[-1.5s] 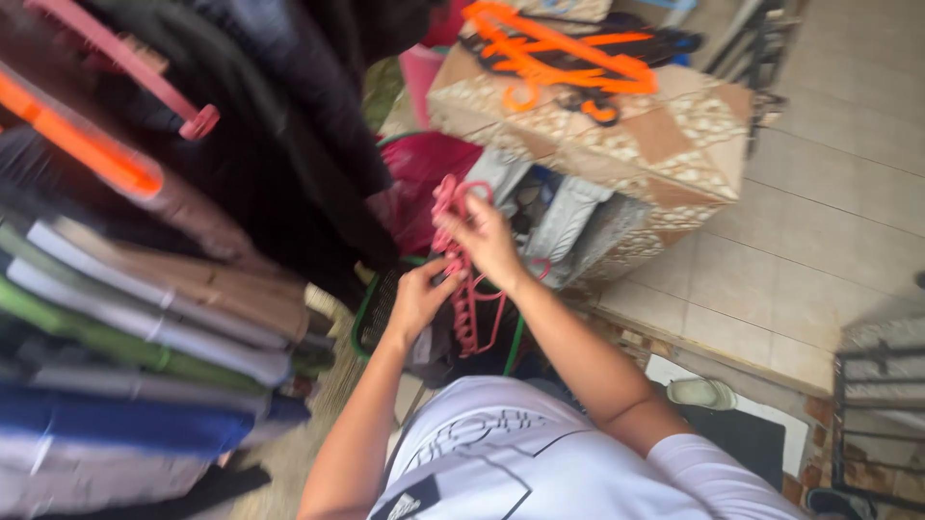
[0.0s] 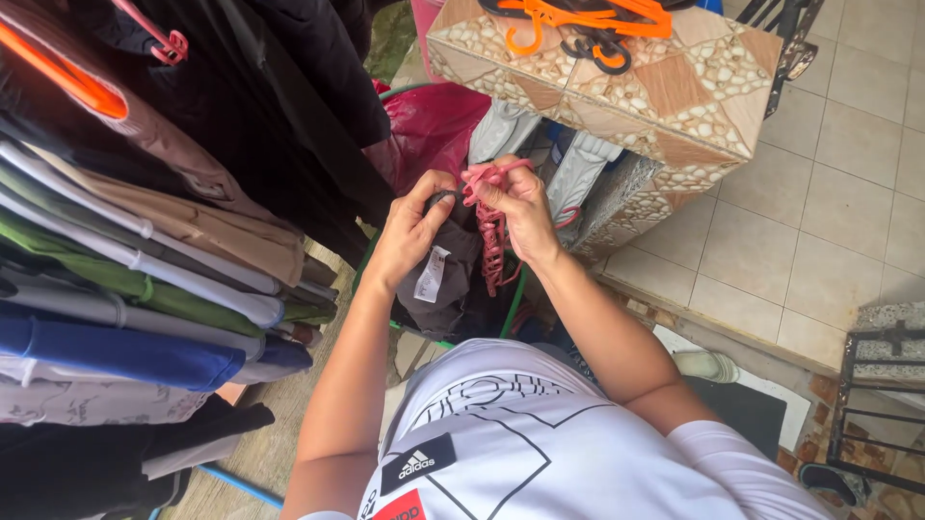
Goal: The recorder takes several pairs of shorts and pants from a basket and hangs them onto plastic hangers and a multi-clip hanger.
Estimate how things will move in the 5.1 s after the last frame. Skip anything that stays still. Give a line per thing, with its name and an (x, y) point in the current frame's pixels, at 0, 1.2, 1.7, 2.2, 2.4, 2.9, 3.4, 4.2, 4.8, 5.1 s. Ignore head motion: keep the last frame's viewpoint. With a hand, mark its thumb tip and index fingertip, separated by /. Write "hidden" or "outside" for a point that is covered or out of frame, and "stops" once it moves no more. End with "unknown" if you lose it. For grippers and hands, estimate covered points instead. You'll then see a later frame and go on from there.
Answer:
pink multi-clip hanger: (490, 231) (478, 200) (451, 271) (426, 270) (426, 274) (449, 283) (460, 261) (489, 285) (502, 305) (504, 297)
dark gray pants: (445, 274) (431, 268) (443, 241) (483, 262) (467, 291) (507, 251) (521, 249) (527, 267) (519, 283) (515, 282)
left hand: (451, 197)/(452, 188) (352, 183)/(363, 169) (444, 231)/(438, 186) (462, 219)/(481, 231) (451, 241)/(477, 236) (485, 262)/(477, 262) (498, 213)/(515, 226) (520, 235)/(521, 236) (549, 233)/(537, 227) (548, 222)/(546, 218)
right hand: (479, 184)/(477, 175) (455, 238)/(455, 211) (429, 307)/(422, 300) (417, 335)/(390, 323) (506, 232)/(505, 224) (534, 182)/(540, 169) (537, 177)/(525, 150) (552, 206)/(538, 183) (590, 219)/(585, 184) (576, 212)/(583, 195)

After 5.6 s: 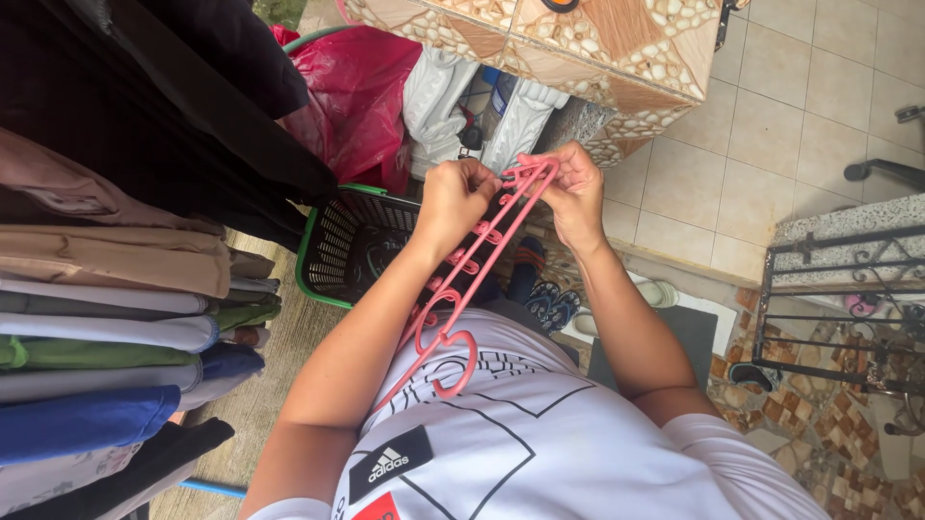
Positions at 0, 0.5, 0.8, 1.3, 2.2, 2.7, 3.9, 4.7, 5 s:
pink multi-clip hanger: (465, 282) (463, 281) (459, 281) (423, 162) (430, 150) (443, 162) (426, 169) (418, 194) (408, 182)
dark gray pants: (474, 267) (461, 266) (433, 274) (420, 236) (423, 252) (433, 266) (426, 259) (405, 271) (403, 261)
left hand: (495, 184)/(492, 184) (493, 184)/(492, 180) (490, 207)/(497, 194) (444, 265)/(426, 271) (438, 220)/(408, 217) (439, 217)/(423, 212) (413, 228)/(412, 214) (392, 230)/(387, 221) (377, 202)/(377, 184)
right hand: (527, 178)/(544, 164) (499, 192)/(521, 149) (475, 266)/(476, 249) (470, 153)/(483, 142) (485, 127)/(499, 117) (422, 199)/(434, 169) (422, 202)/(431, 183) (422, 235)/(428, 206) (426, 224)/(409, 189)

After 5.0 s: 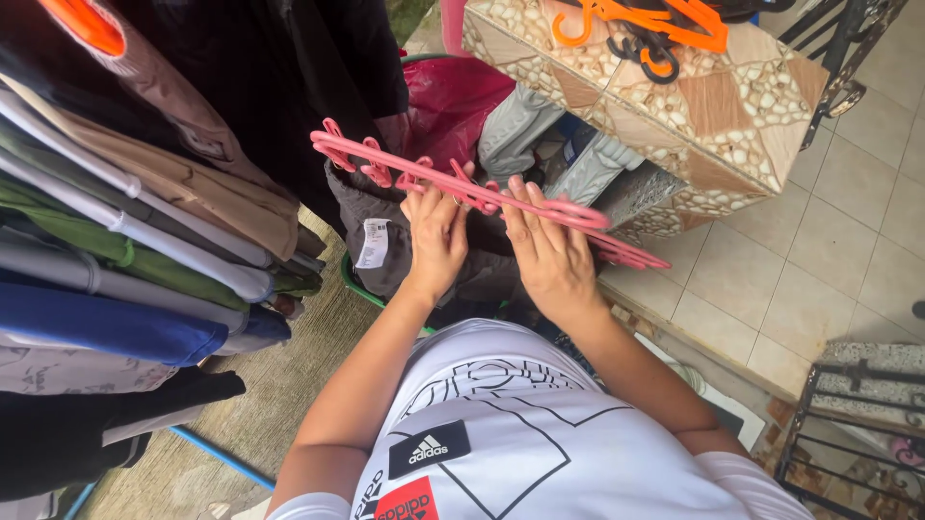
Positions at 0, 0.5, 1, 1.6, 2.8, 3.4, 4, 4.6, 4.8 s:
pink multi-clip hanger: (488, 195) (473, 104) (547, 39) outside outside outside outside outside outside
dark gray pants: (477, 260) (483, 203) (520, 175) (496, 108) outside outside (341, 12) (347, 15) (335, 42)
bunch of assorted clothes on hangers: (152, 217) (152, 217) (152, 217) (152, 217) (152, 217) (152, 217) (152, 217) (152, 217) (28, 187)
left hand: (468, 202)/(475, 185) (463, 126)/(467, 109) (530, 35)/(531, 18) outside outside outside (331, 82)/(291, 43) (299, 141)/(290, 106) (281, 166)/(270, 135)
right hand: (508, 232)/(507, 196) (632, 195)/(644, 167) (668, 182)/(654, 160) outside outside (360, 15)/outside (355, 0)/outside (317, 165)/(308, 160) (299, 179)/(284, 181)

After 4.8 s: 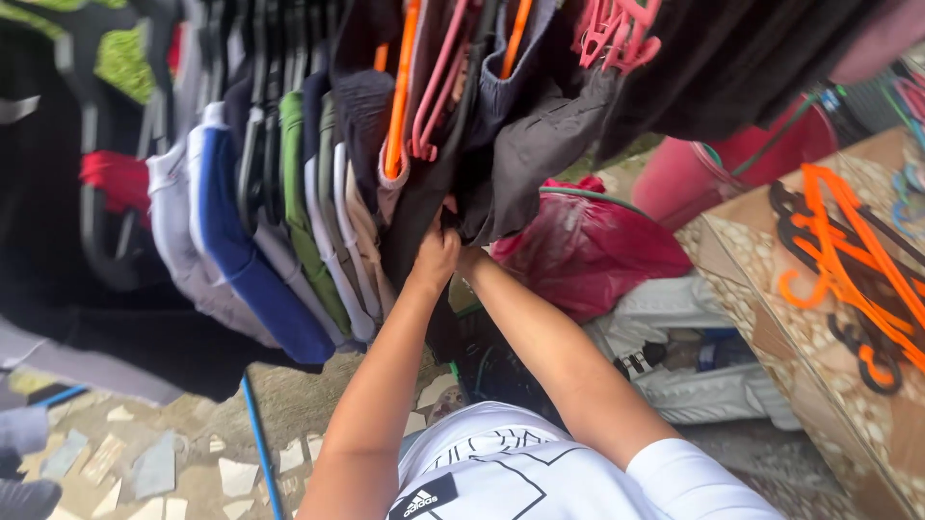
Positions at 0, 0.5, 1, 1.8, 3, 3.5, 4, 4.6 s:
pink multi-clip hanger: (614, 32) (515, 9) outside (485, 59) (465, 181) stops
dark gray pants: (535, 159) (467, 149) (440, 170) (444, 234) (432, 290) stops
navy shorts with turquoise waistband: (497, 345) (497, 345) (497, 345) (497, 345) (497, 345) (497, 345) (497, 345) (526, 342)
bunch of assorted clothes on hangers: (325, 202) (281, 201) (315, 198) (281, 198) (229, 236) stops
left hand: (444, 227)/(452, 204) (393, 229)/(391, 189) (387, 239)/(373, 199) (417, 263)/(391, 229) (506, 369)/(503, 337) (499, 393)/(506, 369) (477, 375)/(479, 356) (481, 360)/(495, 337)
right hand: (440, 225)/(429, 219) (385, 269)/(377, 248) (476, 157)/(489, 136) (438, 177)/(426, 168) (544, 298)/(542, 286) (552, 355)/(547, 344) (532, 383)/(530, 372) (485, 367)/(483, 365)

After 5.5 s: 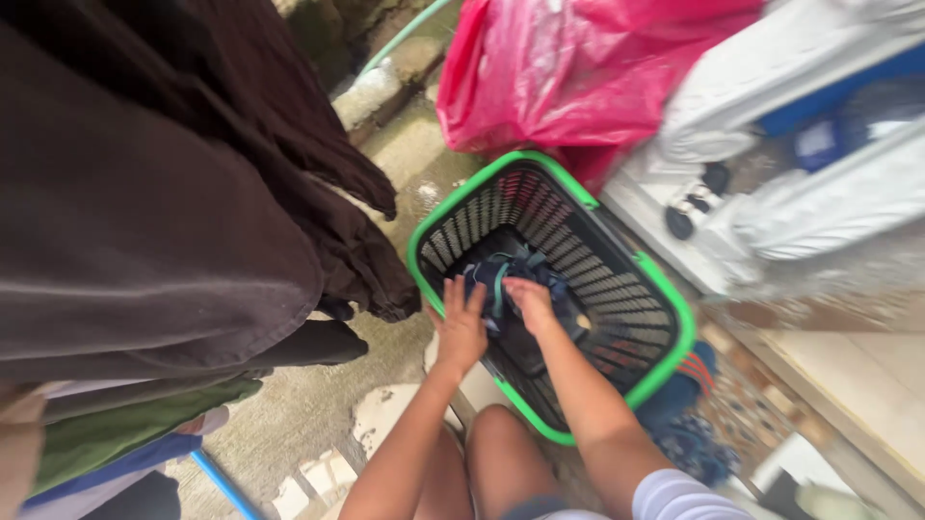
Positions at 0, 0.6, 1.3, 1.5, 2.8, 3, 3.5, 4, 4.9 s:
left hand: (482, 324)/(484, 288) (581, 336)/(595, 274) outside outside (854, 266)/(865, 265) outside (881, 165)/(915, 155) (855, 193)/(901, 157) (789, 259)/(833, 182)
right hand: (514, 289)/(508, 280) outside (892, 476)/outside outside outside outside outside outside (898, 344)/(913, 354)

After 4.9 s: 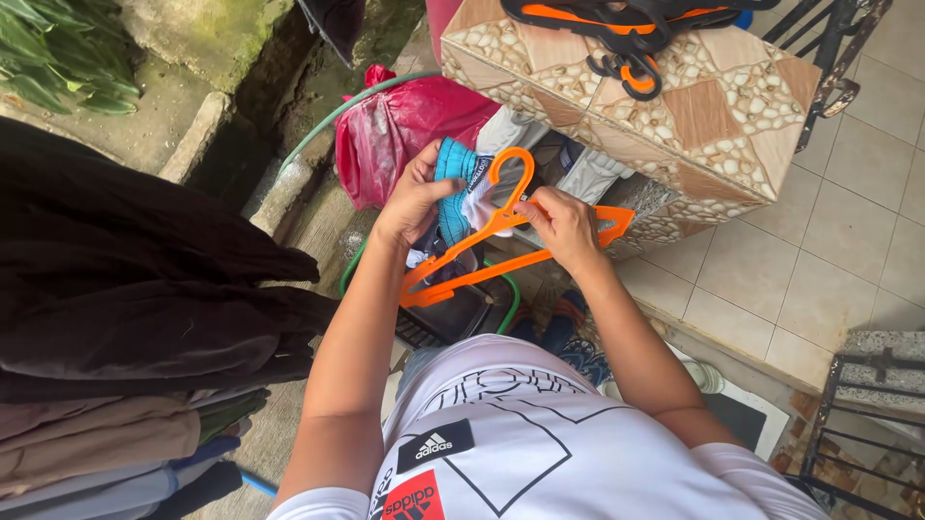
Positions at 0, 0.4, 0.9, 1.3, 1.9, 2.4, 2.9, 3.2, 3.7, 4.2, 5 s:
navy shorts with turquoise waistband: (465, 209) (467, 220) (472, 214) (472, 215) (474, 235) (478, 243) (504, 199) (498, 189) (448, 237) (460, 247) (493, 180)
orange plastic hanger: (509, 238) (506, 228) (506, 231) (505, 238) (501, 221) (503, 205) (529, 170) (542, 158) (543, 157) (476, 186) (486, 121)
left hand: (462, 187)/(462, 155) (471, 203)/(477, 176) (485, 204)/(483, 167) (483, 194)/(486, 161) (485, 215)/(505, 190) (446, 234)/(442, 214) (462, 197)/(470, 168) (493, 176)/(483, 161) (494, 177)/(475, 167) (431, 195)/(407, 188) (455, 158)/(448, 143)
right hand: (515, 206)/(537, 210) (519, 206)/(540, 210) (524, 211)/(543, 215) (522, 217)/(544, 222) (519, 224)/(538, 188) (539, 212)/(542, 191) (560, 181)/(582, 161) (566, 172)/(602, 149) (496, 262)/(472, 243) (569, 242)/(565, 228) (554, 223)/(559, 211)

